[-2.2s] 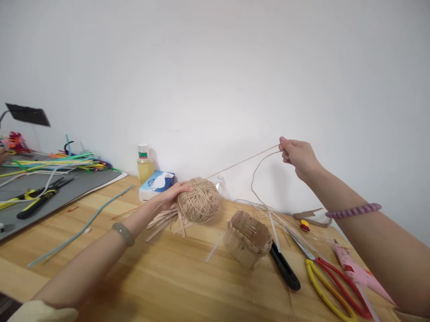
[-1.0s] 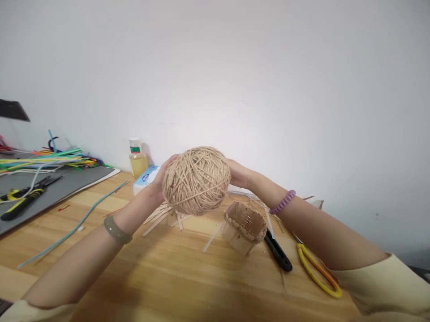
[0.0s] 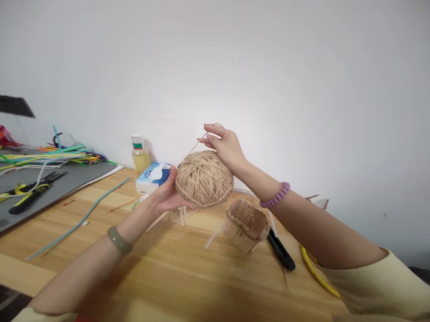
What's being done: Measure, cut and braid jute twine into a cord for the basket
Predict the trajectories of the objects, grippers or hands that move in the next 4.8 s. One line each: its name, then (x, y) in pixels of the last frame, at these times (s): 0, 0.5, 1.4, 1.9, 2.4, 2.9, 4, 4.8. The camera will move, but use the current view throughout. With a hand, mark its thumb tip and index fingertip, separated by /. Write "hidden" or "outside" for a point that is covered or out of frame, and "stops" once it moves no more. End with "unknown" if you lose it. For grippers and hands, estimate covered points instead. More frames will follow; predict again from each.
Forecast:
ball of jute twine: (204, 179) (200, 165) (174, 169) (191, 174) (215, 186) (222, 185) (161, 161) (204, 196)
length of jute twine: (203, 137) (233, 145) (271, 155) (259, 151) (241, 145) (213, 136) (320, 148) (264, 181)
left hand: (178, 163)/(204, 169) (178, 152)/(200, 155) (158, 163)/(174, 160) (173, 157)/(193, 158) (187, 161)/(212, 166) (196, 173)/(217, 175) (144, 160)/(163, 158) (188, 195)/(199, 179)
right hand: (207, 135)/(199, 128) (195, 130)/(193, 128) (304, 146)/(294, 142) (210, 192)/(197, 164) (211, 159)/(213, 166) (219, 128)/(217, 139) (346, 147)/(338, 144) (269, 162)/(265, 162)

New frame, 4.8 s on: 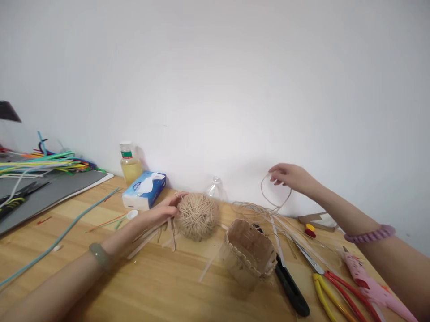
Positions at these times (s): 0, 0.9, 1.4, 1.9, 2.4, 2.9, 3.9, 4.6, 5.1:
length of jute twine: (267, 197) (264, 165) (172, 223) outside (196, 266) (203, 259) outside (305, 218) (155, 308)
left hand: (178, 214)/(193, 194) (183, 188)/(190, 179) (169, 223)/(186, 236) (150, 242)/(165, 237) (228, 217)/(220, 215) (222, 205)/(225, 210) (109, 187)/(124, 180) (169, 237)/(180, 234) (92, 165)/(95, 180)
right hand: (273, 175)/(268, 174) (275, 151)/(270, 152) (245, 192)/(227, 190) (275, 296)/(249, 284) (262, 207)/(264, 209) (247, 211)/(251, 212) unknown

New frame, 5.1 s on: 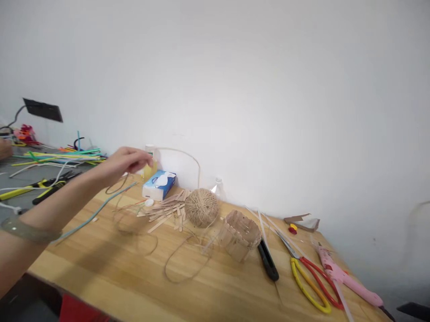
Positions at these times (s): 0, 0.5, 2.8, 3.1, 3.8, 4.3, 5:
length of jute twine: (181, 246) (211, 252) (187, 250) (210, 252) (234, 209) (245, 218) (243, 222)
left hand: (150, 156)/(150, 165) (190, 191)/(187, 211) (153, 181)/(149, 191) (189, 205)/(182, 230) (165, 206)/(160, 214) (238, 213)/(245, 217) (227, 234)/(232, 241)

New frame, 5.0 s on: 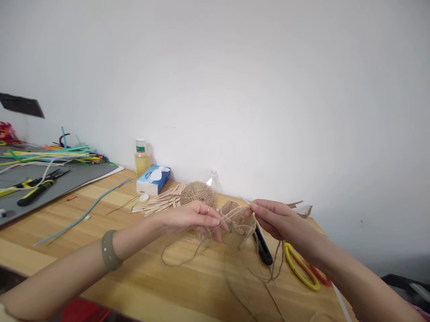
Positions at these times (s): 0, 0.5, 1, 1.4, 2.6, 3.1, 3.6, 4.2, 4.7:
length of jute twine: (236, 211) (231, 212) (237, 205) (239, 219) (214, 175) (223, 214) (238, 277) (272, 262) (243, 256)
left hand: (221, 224)/(226, 230) (202, 216)/(202, 219) (171, 214)/(182, 197) (230, 216)/(226, 236) (51, 71)/(59, 85) unknown
right hand: (248, 202)/(247, 218) (254, 205)/(256, 220) (279, 202)/(277, 215) (250, 210)/(248, 222) unknown

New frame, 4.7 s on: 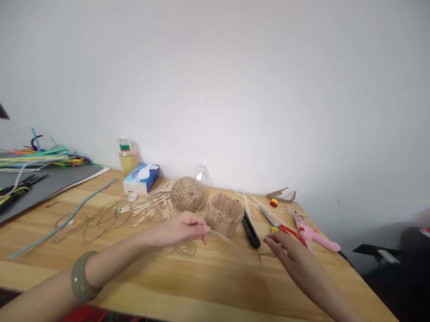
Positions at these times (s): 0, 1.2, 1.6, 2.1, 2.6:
length of jute twine: (228, 241) (222, 233) (218, 227) (212, 224) (206, 222)
left hand: (212, 228)/(204, 244) (202, 207)/(193, 222) (215, 213)/(207, 226) unknown

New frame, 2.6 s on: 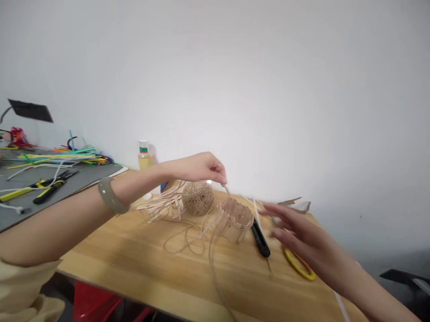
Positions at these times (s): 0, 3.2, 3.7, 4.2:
length of jute twine: (218, 224) (289, 211) (272, 204) (238, 259)
left hand: (225, 183)/(222, 186) (179, 192)/(175, 199) (160, 173)/(160, 175) (187, 191)/(188, 195)

